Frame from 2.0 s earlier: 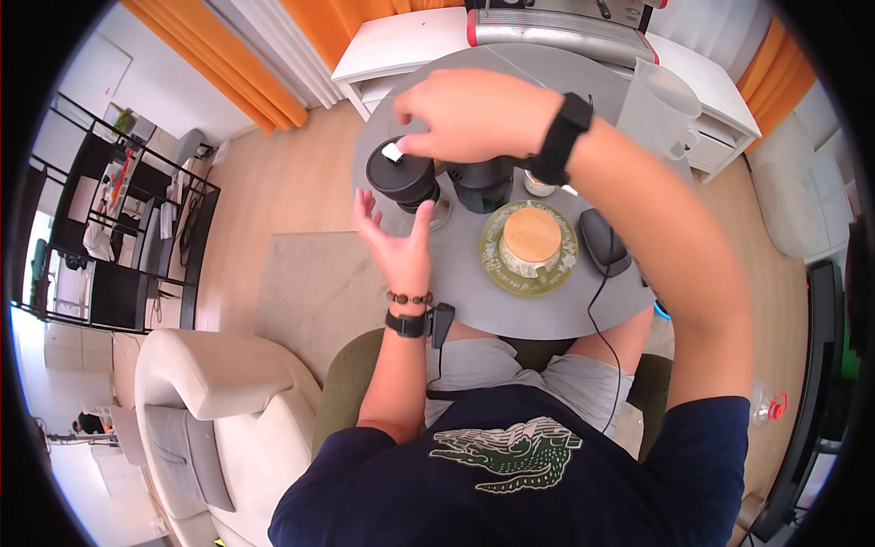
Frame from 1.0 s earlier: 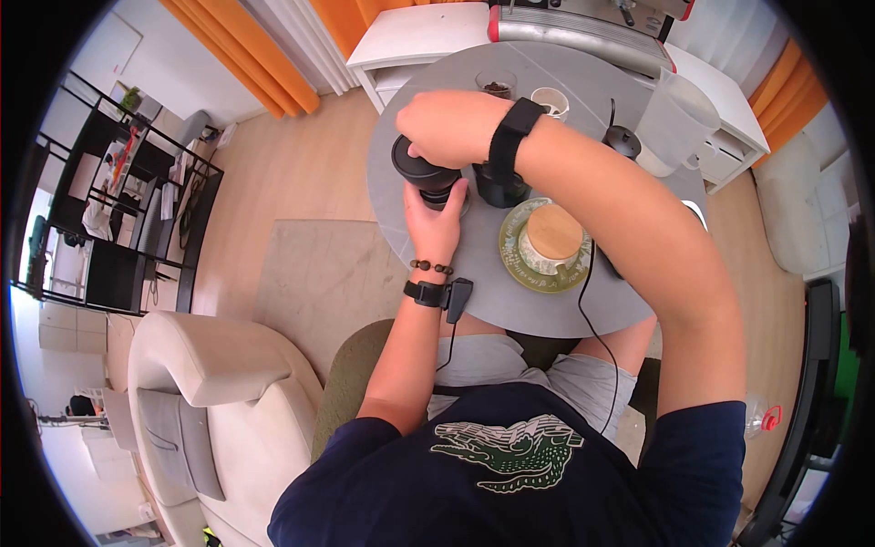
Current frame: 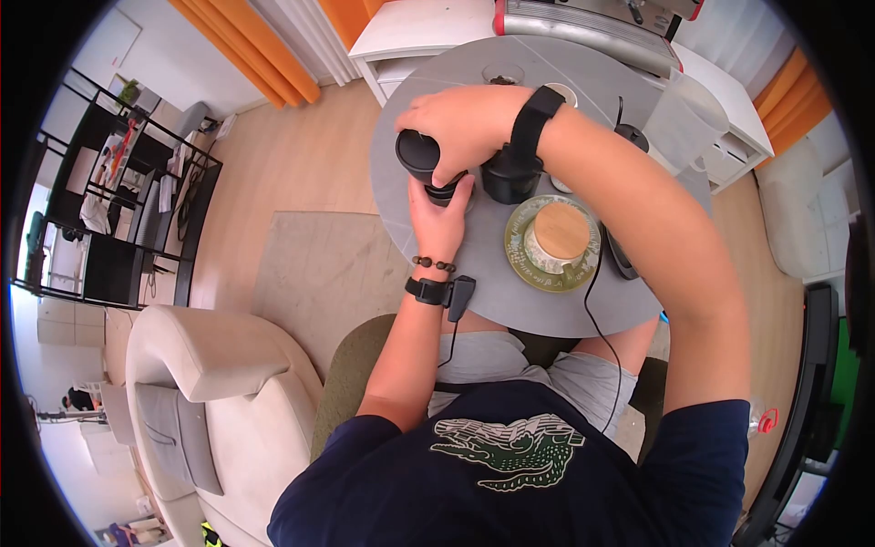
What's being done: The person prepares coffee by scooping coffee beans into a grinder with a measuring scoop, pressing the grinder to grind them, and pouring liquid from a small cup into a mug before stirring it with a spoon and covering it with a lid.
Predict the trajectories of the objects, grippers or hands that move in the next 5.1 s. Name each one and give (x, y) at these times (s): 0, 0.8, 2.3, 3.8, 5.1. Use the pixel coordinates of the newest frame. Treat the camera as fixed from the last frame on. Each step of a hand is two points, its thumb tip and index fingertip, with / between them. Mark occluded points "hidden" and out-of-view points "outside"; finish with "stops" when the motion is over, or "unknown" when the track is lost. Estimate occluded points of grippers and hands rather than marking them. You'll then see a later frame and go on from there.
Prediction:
left hand: (470, 176)/(435, 157) (470, 177)/(437, 163) (472, 176)/(435, 156) (470, 177)/(438, 158) (454, 184)/(433, 157)
right hand: (441, 177)/(415, 134) (427, 176)/(431, 122) (433, 169)/(425, 126) (454, 142)/(459, 124) (482, 221)/(477, 216)

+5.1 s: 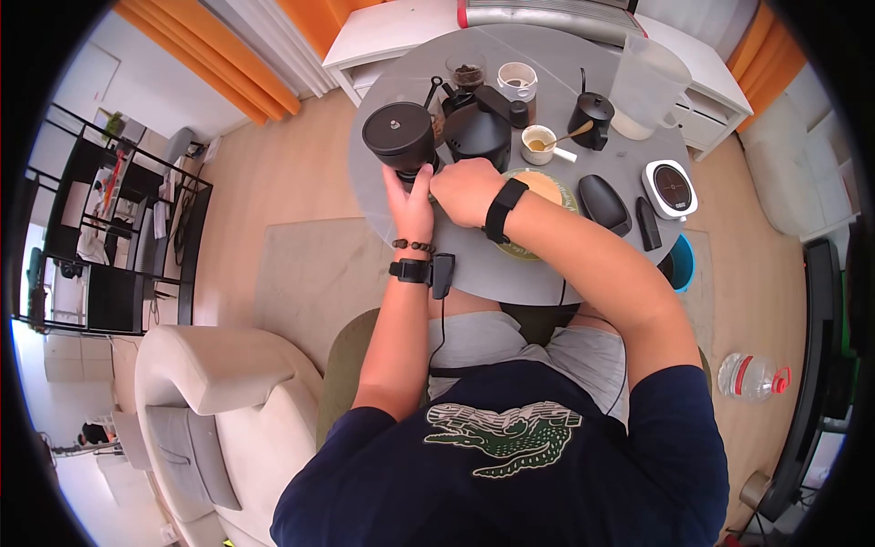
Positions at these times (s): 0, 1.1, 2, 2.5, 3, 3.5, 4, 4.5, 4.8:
round black grinder lid: (398, 129) (395, 128) (480, 65) (498, 93) (511, 90) (437, 94) (421, 151) (436, 184) (432, 217)
left hand: (425, 167)/(404, 146) (431, 160)/(401, 145) (414, 153)/(353, 127) (516, 127)/(509, 35) (522, 129)/(495, 43) (480, 135)/(405, 48) (435, 190)/(399, 109) (436, 233)/(433, 141) (437, 257)/(429, 185)
right hand: (457, 199)/(452, 195) (388, 154)/(399, 103) (468, 102)/(460, 28) (495, 108)/(482, 38) (524, 80)/(502, 39) (505, 101)/(488, 61) (491, 100)/(477, 66) (482, 96)/(471, 64) (481, 94)/(471, 65)

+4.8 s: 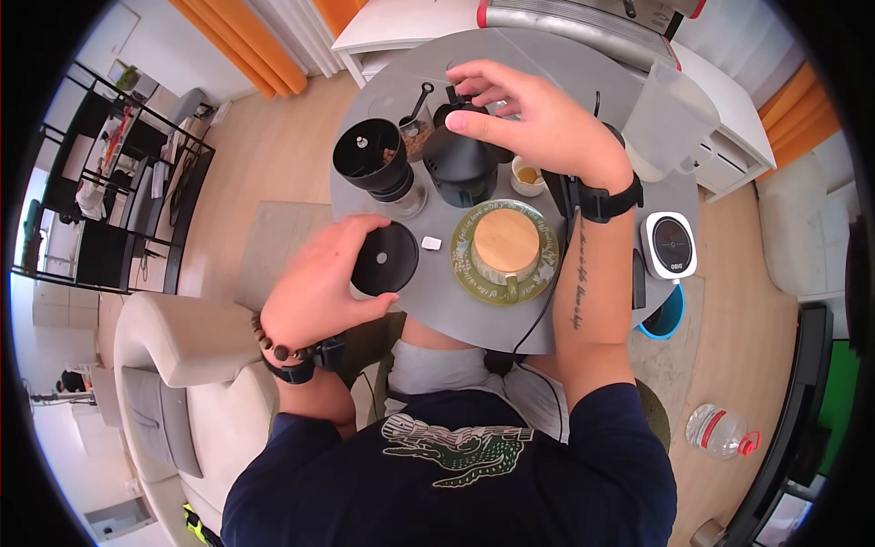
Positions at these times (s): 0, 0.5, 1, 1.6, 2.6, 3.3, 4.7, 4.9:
round black grinder lid: (383, 257) (391, 254) (399, 250) stops
black long-handled measuring scoop: (418, 105) (418, 105) (418, 105) (418, 105) (412, 111) (412, 109) (418, 85) (419, 83)
left hand: (386, 297)/(385, 220) (394, 285)/(390, 229) (404, 280)/(396, 225) (369, 232)/(330, 179) (398, 172)/(357, 129) stops
right hand: (452, 123)/(453, 81) (459, 119)/(458, 80) (455, 123)/(459, 83) (456, 109)/(455, 77) (420, 94)/(424, 85) (422, 88)/(428, 95) (440, 59)/(445, 64) (444, 59)/(448, 65)

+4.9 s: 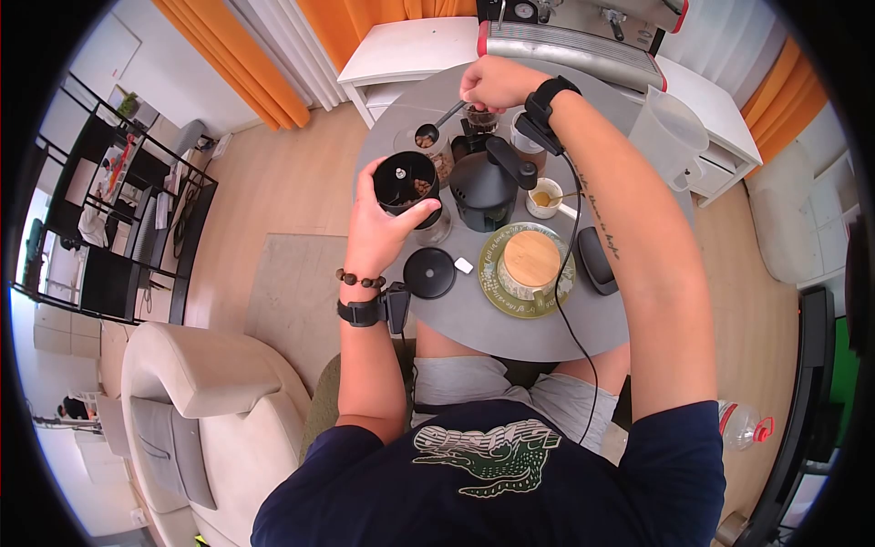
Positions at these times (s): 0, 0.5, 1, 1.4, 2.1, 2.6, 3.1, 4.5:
black long-handled measuring scoop: (443, 119) (440, 107) (420, 137) (425, 133) (428, 139) (424, 138) (422, 139) (433, 138)
right hand: (466, 97)/(470, 102) (473, 84)/(476, 93) (455, 104)/(461, 106) (462, 102)/(465, 102) (457, 107)/(458, 107) (456, 106)/(451, 111) (450, 114)/(443, 119) (434, 114)/(431, 112)

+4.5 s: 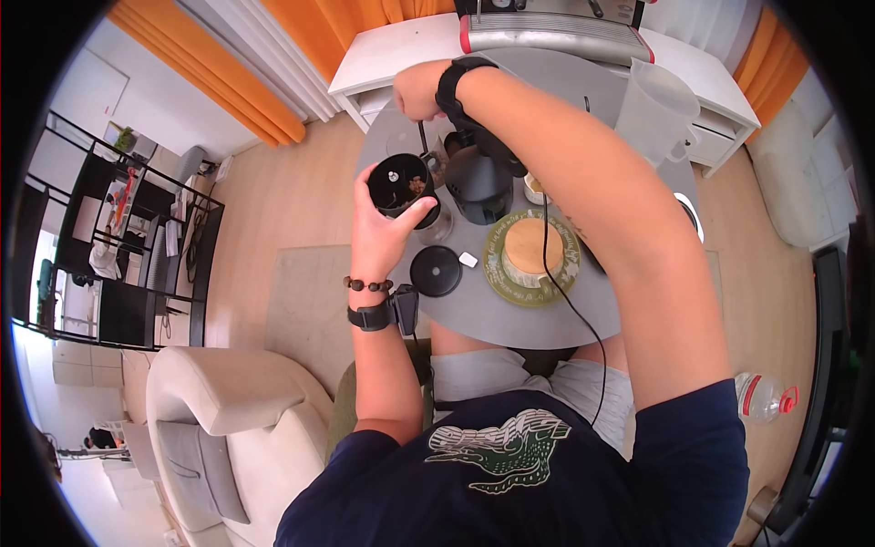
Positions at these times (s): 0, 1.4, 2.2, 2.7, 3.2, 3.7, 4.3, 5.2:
small white grinder cap: (468, 260) (468, 260) (468, 260) (468, 260) (468, 260) (468, 260) (468, 260) (451, 242)
round black grinder lid: (436, 271) (434, 272) (406, 269) (379, 186) (391, 143) (390, 183) (393, 185) (399, 182)
left hand: (429, 199)/(384, 168) (447, 296)/(418, 247) (410, 303)/(389, 228) (324, 200)/(377, 155) (385, 206)/(339, 175) (430, 214)/(387, 185) (430, 214)/(390, 186) (444, 245)/(452, 231)
right hand: (420, 114)/(417, 113) (462, 149)/(453, 136) (456, 169)/(438, 153) (409, 222)/(330, 149) (410, 177)/(370, 117) (414, 217)/(383, 167) (404, 226)/(390, 167) (400, 162)/(416, 134)

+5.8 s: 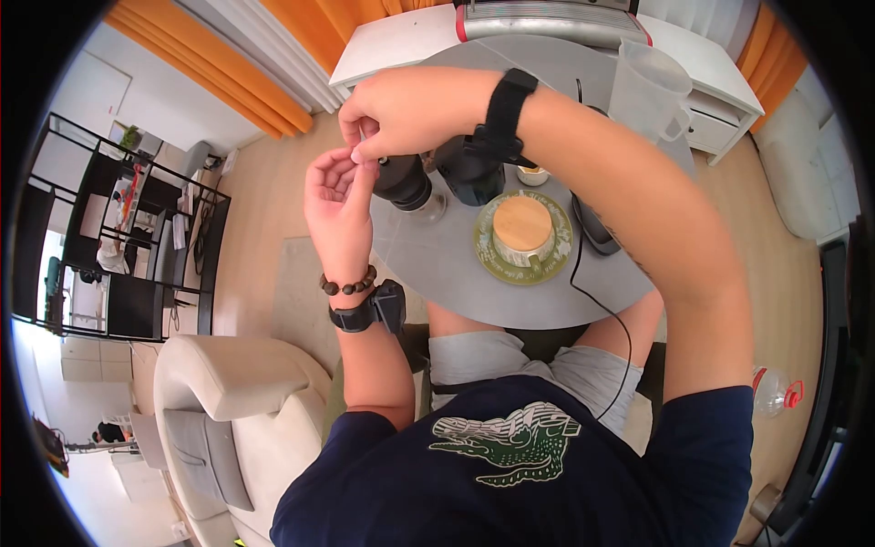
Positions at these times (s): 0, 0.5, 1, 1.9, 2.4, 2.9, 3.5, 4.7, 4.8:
small white grinder cap: (405, 181) (371, 145) (371, 147) (370, 152) (373, 152) hidden hidden hidden hidden
left hand: (368, 160)/(354, 148) (374, 163)/(350, 146) (424, 199)/(368, 159) (424, 185)/(369, 157) (424, 184)/(373, 158) (423, 184)/(371, 158) (424, 184)/(375, 157) (406, 203)/(375, 157) (407, 202)/(380, 160)
right hand: (361, 157)/(371, 146) (381, 157)/(377, 142) (376, 150)/(374, 142) (376, 150)/(374, 144) (375, 149)/(370, 144) (375, 151)/(372, 147) (374, 153)/(388, 148) (367, 176)/(381, 163) (367, 173)/(385, 159)

